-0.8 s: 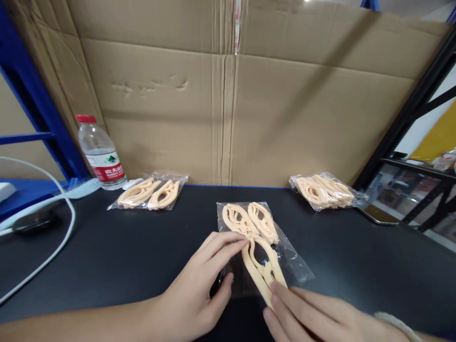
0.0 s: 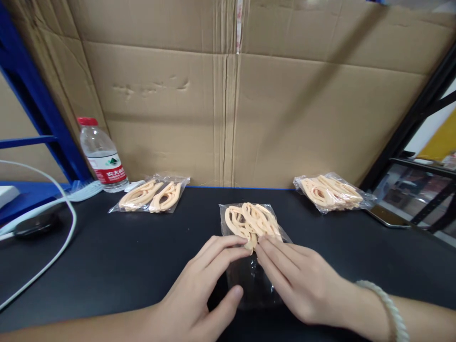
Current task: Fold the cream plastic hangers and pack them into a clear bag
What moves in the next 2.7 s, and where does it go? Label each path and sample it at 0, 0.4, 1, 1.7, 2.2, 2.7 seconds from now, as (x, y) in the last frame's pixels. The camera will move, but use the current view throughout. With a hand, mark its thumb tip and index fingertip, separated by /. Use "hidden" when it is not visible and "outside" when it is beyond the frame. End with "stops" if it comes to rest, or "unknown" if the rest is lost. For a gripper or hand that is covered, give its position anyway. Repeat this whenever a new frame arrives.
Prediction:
clear bag of cream hangers: (253, 245) (258, 244) (255, 229) (250, 226) (249, 225) (242, 224)
left hand: (230, 282)/(253, 253) (225, 274)/(243, 267) (226, 239)/(224, 239) (226, 258)/(236, 246) (221, 248)/(225, 255) (194, 201)/(201, 208)
right hand: (277, 271)/(259, 254) (302, 253)/(293, 237) (294, 229)/(307, 243) (290, 233)/(272, 229) (292, 237)/(275, 234) (280, 195)/(276, 206)

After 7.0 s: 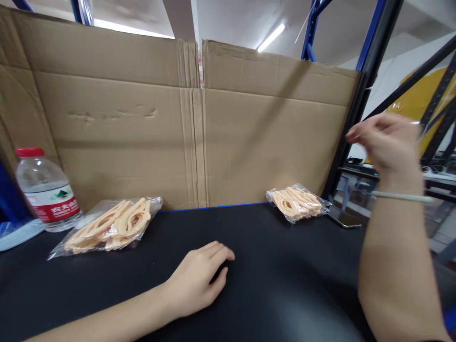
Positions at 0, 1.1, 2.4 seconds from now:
clear bag of cream hangers: (297, 201) (293, 199) (213, 237)
left hand: (225, 268)/(237, 263) (280, 190)/(279, 193) (178, 248)/(200, 238)

